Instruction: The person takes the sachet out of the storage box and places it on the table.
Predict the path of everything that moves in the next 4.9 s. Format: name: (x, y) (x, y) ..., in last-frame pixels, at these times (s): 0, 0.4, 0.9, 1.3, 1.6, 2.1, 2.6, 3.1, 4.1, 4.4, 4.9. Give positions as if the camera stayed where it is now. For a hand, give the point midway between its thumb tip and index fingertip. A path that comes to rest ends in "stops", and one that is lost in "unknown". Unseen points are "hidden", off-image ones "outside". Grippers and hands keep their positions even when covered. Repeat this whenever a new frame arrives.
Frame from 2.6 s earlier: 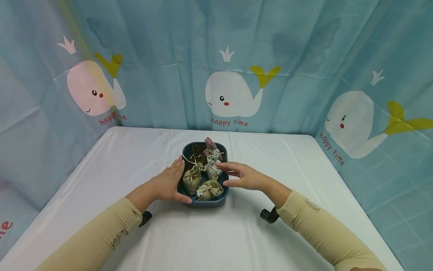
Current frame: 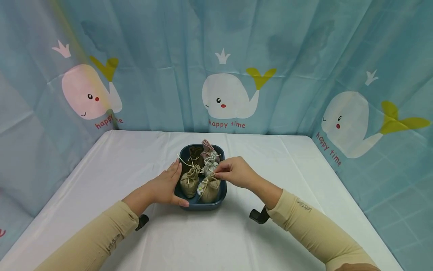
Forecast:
beige drawstring sachet with flower: (210, 190) (213, 185) (218, 177) (223, 170) (229, 164) (239, 157) (241, 156) (240, 158) (241, 163) stops
right hand: (209, 177) (213, 170) (219, 162) (224, 155) (232, 149) (242, 143) (243, 143) (241, 147) (242, 153) (242, 153) (245, 149)

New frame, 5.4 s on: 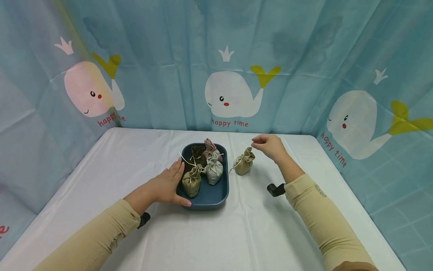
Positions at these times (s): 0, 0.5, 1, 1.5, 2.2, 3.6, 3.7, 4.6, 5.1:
light gray drawstring sachet: (214, 170) (214, 170) (214, 170) (214, 170) (214, 171) (215, 171) (215, 171) (217, 166) (221, 159)
right hand: (248, 143) (240, 141) (224, 147) (214, 154) (209, 160) (213, 160) (213, 160) (216, 154) (221, 146)

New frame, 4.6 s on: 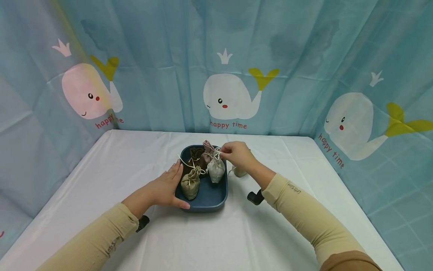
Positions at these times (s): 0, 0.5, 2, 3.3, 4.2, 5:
light gray drawstring sachet: (216, 168) (220, 161) (249, 146) (267, 153) (263, 163) (261, 167)
right hand: (215, 156) (220, 148) (252, 131) (270, 139) (266, 149) (263, 154)

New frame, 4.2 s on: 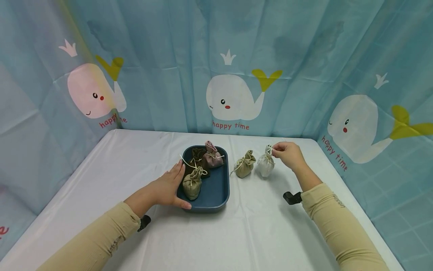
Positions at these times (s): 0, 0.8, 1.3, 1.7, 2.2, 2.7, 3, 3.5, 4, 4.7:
right hand: (268, 151) (265, 155) (265, 156) (268, 155) (269, 150) (267, 147) (262, 144) (251, 142) (233, 144) (211, 153)

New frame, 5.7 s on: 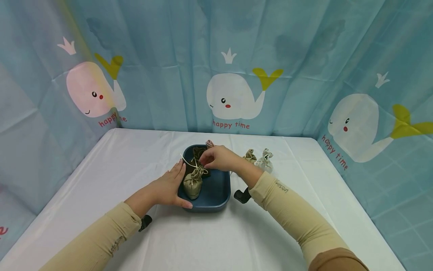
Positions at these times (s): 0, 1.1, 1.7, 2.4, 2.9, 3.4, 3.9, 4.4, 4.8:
khaki drawstring sachet: (193, 184) (193, 184) (192, 185) (192, 185) (194, 185) (198, 179) (203, 171) (212, 162) (221, 154)
right hand: (197, 166) (193, 172) (193, 175) (192, 173) (192, 173) (195, 166) (204, 157) (214, 148) (225, 140)

